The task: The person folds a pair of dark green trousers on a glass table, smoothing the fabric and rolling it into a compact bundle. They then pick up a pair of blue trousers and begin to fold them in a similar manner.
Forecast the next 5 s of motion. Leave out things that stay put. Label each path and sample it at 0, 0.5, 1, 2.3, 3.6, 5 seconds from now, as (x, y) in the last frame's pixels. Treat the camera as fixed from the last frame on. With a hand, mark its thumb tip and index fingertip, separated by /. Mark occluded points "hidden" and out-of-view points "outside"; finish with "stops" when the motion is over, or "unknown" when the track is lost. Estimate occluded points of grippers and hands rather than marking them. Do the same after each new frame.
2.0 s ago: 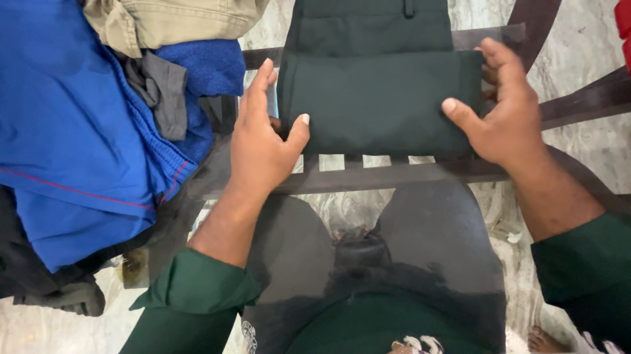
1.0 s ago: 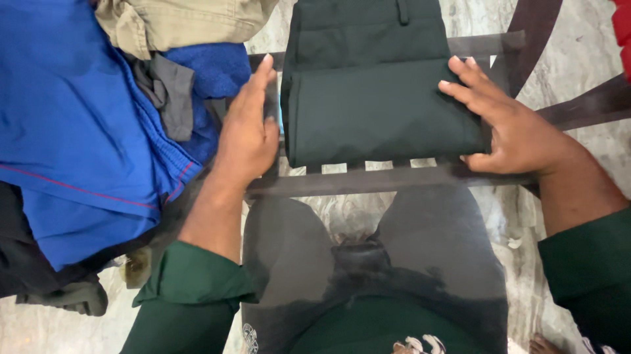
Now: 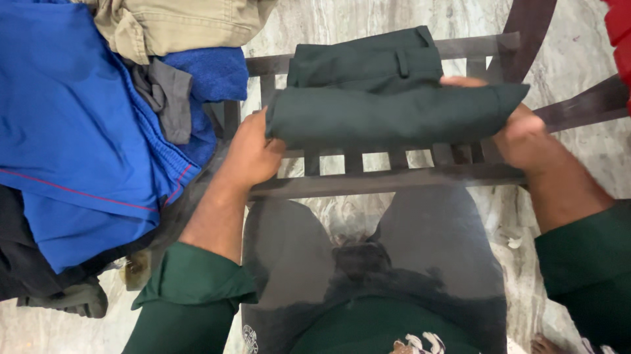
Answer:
dark green trousers: (385, 98) (376, 88) (369, 93) (450, 27) (399, 69) outside
left hand: (278, 140)/(292, 115) (278, 103)/(266, 82) (361, 87)/(356, 39) (310, 103)/(296, 63) (382, 136)/(359, 78) outside
right hand: (505, 129)/(447, 87) (446, 94)/(480, 48) (359, 87)/(362, 45) (439, 69)/outside (409, 92)/(423, 74) unknown

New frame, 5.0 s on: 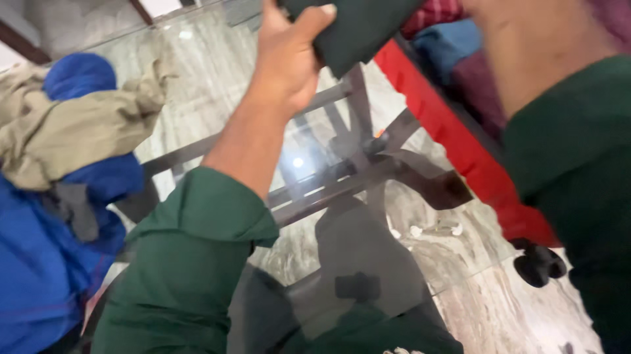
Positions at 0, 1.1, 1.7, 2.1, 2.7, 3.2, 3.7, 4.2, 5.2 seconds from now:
dark green trousers: (360, 25) (488, 45) (467, 51) hidden hidden hidden hidden hidden hidden
blue trousers with red piping: (44, 270) (44, 270) (44, 270) (44, 270) (44, 270) (44, 270) outside (106, 228) (270, 149)
left hand: (326, 13)/outside (456, 51)/(456, 18) (467, 79)/(446, 27) (302, 143)/(276, 105) (128, 183)/(50, 188) (118, 179)/(81, 176) (56, 212)/(40, 216) (279, 194)/(266, 166) (243, 185)/(194, 151)

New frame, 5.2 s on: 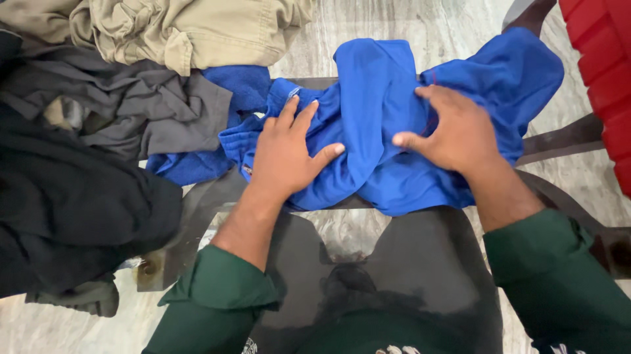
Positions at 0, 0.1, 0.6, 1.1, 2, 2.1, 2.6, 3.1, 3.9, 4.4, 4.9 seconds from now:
blue trousers with red piping: (394, 128) (395, 128) (418, 147) (423, 158) (422, 117) (425, 118) (410, 104) (412, 106) (405, 102) stops
left hand: (344, 151)/(312, 96) (340, 154)/(305, 90) (334, 204)/(320, 202) (362, 180)/(357, 167) (368, 171)/(345, 121) (363, 207)/(367, 144) (294, 132)/(291, 105) (283, 127)/(286, 110) (257, 112)/(272, 114) (283, 152)/(276, 98) (259, 134)/(255, 122)
right hand: (397, 139)/(423, 90) (397, 153)/(419, 89) (470, 88)/(484, 74) (407, 113)/(429, 105) (382, 223)/(387, 129) (383, 227)/(385, 131) (458, 157)/(464, 104) (412, 171)/(422, 143) (426, 150)/(433, 143) (448, 129)/(457, 131) (458, 153)/(453, 128)

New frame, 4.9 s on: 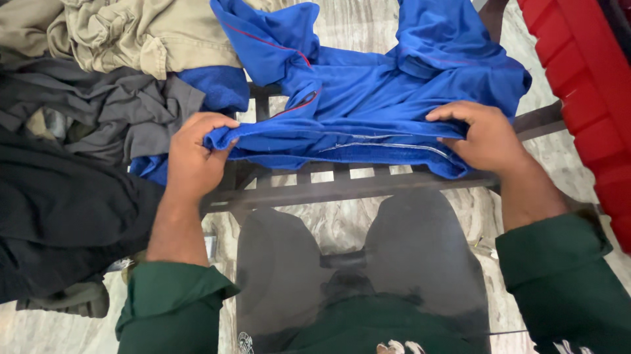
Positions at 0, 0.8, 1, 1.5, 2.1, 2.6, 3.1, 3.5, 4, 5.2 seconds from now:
blue trousers with red piping: (375, 93) (376, 100) (374, 93) (374, 97) (374, 101) (380, 101) (380, 101) (384, 96) (388, 86) (387, 248)
left hand: (237, 138)/(232, 126) (228, 169)/(237, 149) (216, 155)/(222, 145) (221, 158)/(213, 149) (259, 181)/(240, 155) (294, 183)/(298, 157) (296, 163)/(295, 151) (298, 175)/(298, 150) (292, 162)/(295, 148) (213, 347)/(247, 301)
right hand: (440, 141)/(431, 117) (478, 153)/(453, 119) (514, 145)/(481, 113) (504, 154)/(473, 133) (469, 180)/(471, 135) (412, 189)/(415, 159) (411, 194)/(410, 155) (420, 161)/(411, 146) (438, 125)/(425, 113) outside/(530, 265)

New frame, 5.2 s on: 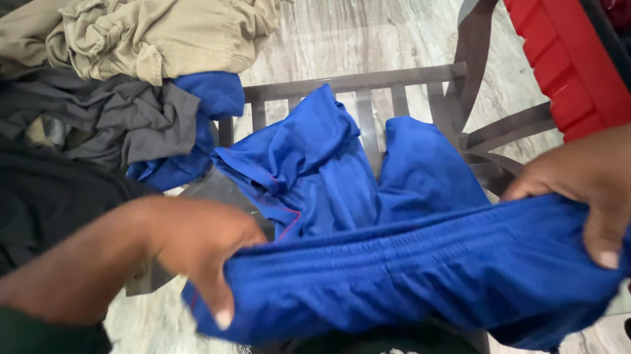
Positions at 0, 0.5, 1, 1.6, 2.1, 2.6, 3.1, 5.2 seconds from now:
blue trousers with red piping: (380, 231) (311, 43) (326, 29) (374, 98) (377, 127) (375, 128) (396, 147) (390, 140)
right hand: (608, 262)/(514, 254) (525, 62)/(528, 37) (530, 121)/(506, 109) (516, 163)/(496, 159) (487, 197)/(477, 180) (351, 155)/(349, 114) (373, 138)/(368, 122) (372, 136)/(371, 107)

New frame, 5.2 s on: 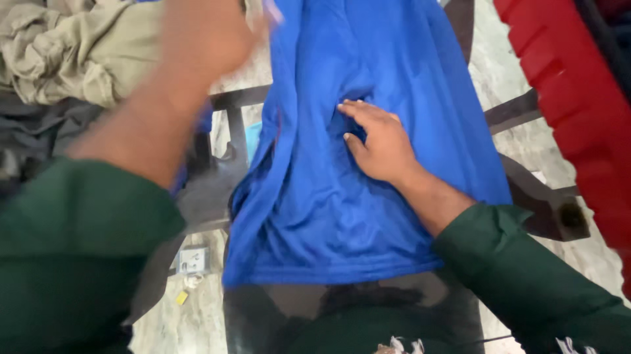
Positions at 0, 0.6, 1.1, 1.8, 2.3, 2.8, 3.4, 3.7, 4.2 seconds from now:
blue trousers with red piping: (365, 143) (348, 132) (351, 127) (344, 129) (366, 124) (422, 113) (408, 127) (400, 128) (394, 129)
left hand: (292, 57)/(272, 10) (277, 177)/(247, 135) (237, 206)/(189, 170) (219, 190)/(223, 154) (294, 173)/(278, 93) (428, 247)/(427, 194) (394, 233)/(395, 182) (376, 263)/(368, 196) (341, 229)/(339, 207)
right hand: (346, 138)/(341, 107) (343, 138)/(355, 92) (335, 162)/(341, 114) (332, 199)/(330, 145) (383, 159)/(402, 109) (413, 119)/(431, 88) (476, 102)/(471, 96) (443, 140)/(457, 99) (384, 260)/(372, 220)

